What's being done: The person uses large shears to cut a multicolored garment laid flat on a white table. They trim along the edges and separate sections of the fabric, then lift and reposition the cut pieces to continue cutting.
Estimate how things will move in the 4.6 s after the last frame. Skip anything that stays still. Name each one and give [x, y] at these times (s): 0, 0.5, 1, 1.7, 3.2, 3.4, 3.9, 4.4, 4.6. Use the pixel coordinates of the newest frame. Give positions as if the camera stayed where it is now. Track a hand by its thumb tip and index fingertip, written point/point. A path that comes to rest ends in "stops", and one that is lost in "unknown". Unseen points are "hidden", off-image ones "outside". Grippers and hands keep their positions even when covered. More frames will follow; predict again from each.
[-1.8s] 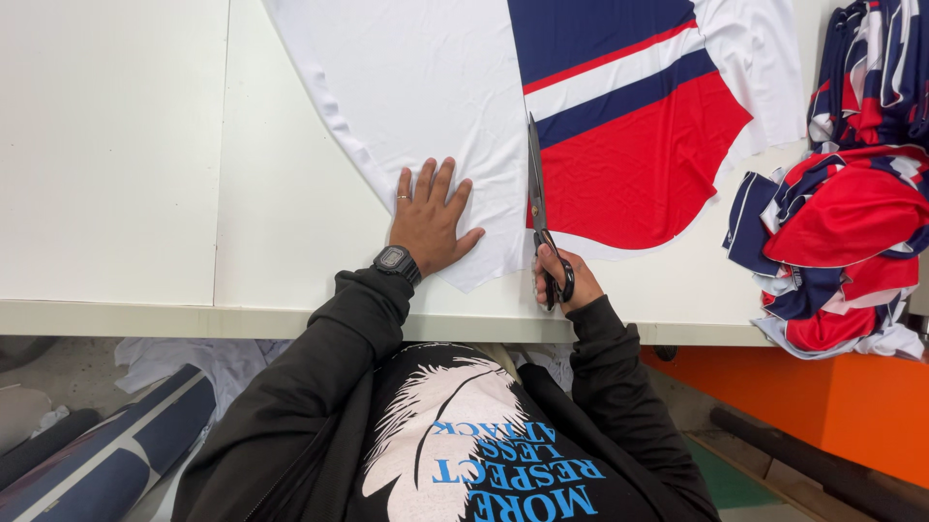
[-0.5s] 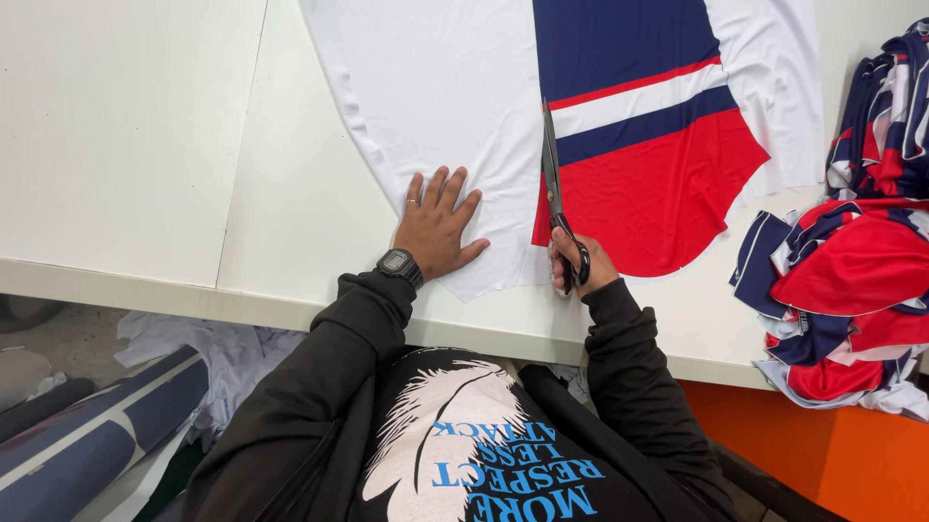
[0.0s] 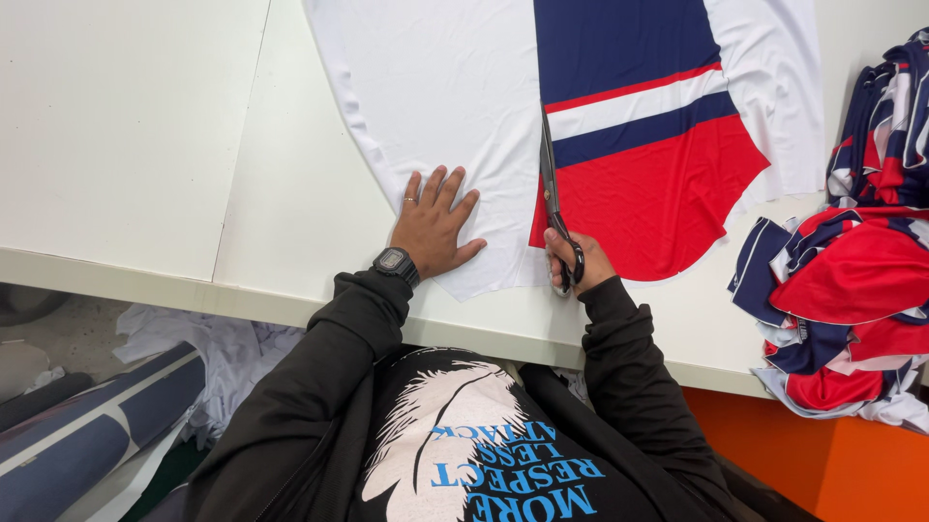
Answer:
large black-handled shears: [553, 206] [544, 200] [546, 186] [543, 156] [544, 101] [544, 104] [546, 74] [543, 63] [544, 52]
left hand: [479, 242]/[471, 192] [470, 202]/[447, 147] [471, 197]/[448, 141] [469, 194]/[446, 140] [468, 190]/[445, 133] stops
right hand: [549, 228]/[551, 254] [547, 215]/[544, 247] [544, 207]/[545, 239] [543, 174]/[544, 209] [541, 114]/[542, 152] [536, 118]/[542, 152] [545, 83]/[544, 126] [541, 69]/[542, 114] [542, 64]/[542, 108]

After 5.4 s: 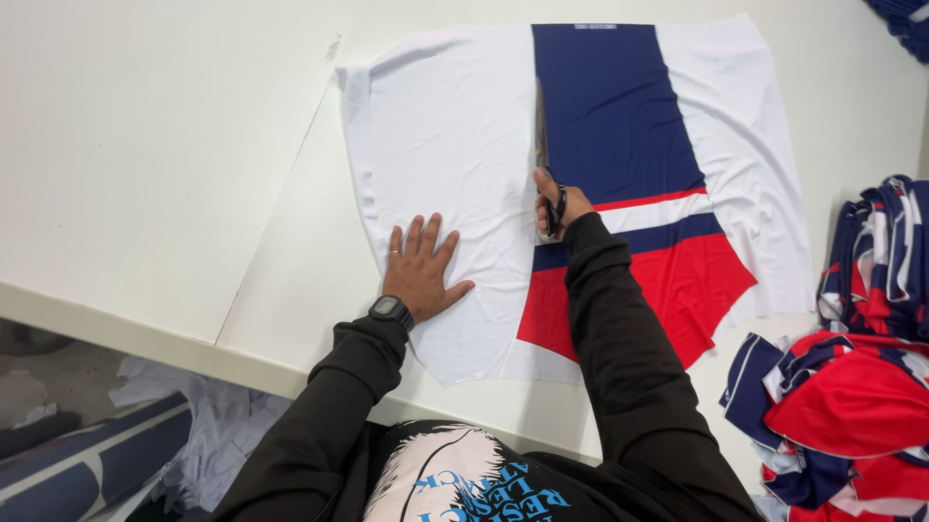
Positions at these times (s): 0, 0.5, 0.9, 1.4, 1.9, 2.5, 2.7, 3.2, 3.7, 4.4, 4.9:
large black-handled shears: [544, 162] [535, 147] [539, 129] [537, 120] [541, 116] [542, 105] [541, 99] [546, 95] [556, 88] [559, 83] [558, 74]
left hand: [469, 283]/[452, 231] [482, 195]/[453, 146] [482, 188]/[454, 141] stops
right hand: [535, 170]/[540, 202] [528, 155]/[529, 194] [529, 138]/[533, 175] [532, 128]/[532, 167] [531, 122]/[537, 158] [532, 112]/[539, 145] [537, 106]/[541, 142] [540, 102]/[545, 137] [555, 94]/[561, 131] [554, 93]/[562, 127] [553, 86]/[562, 119]

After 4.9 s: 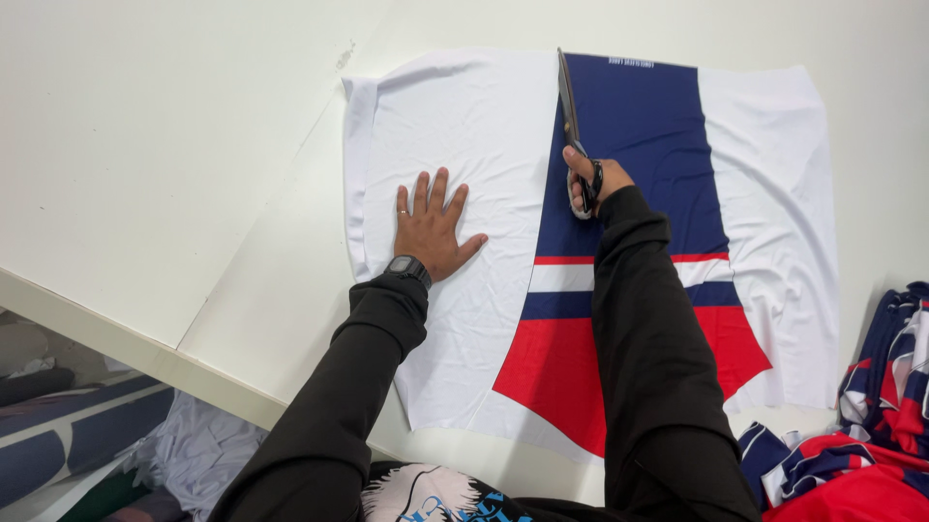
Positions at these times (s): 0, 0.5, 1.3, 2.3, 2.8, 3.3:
large black-handled shears: [573, 136] [612, 245] [544, 399] [508, 431] [414, 439] outside
navy, red and white garment panel: [676, 239] [676, 239] [676, 239] [676, 239] [588, 406] [526, 412]
white fabric offcut: [446, 228] [419, 346] hidden hidden hidden hidden
left hand: [480, 239]/[460, 189] [422, 404]/[413, 375] [334, 351]/[329, 347] [405, 364]/[402, 348] [466, 266]/[476, 249] [351, 183]/[362, 163]
right hand: [568, 147]/[574, 179] [590, 294]/[609, 303] [526, 431]/[563, 410] [497, 482]/[528, 468] [427, 482]/[442, 476] outside

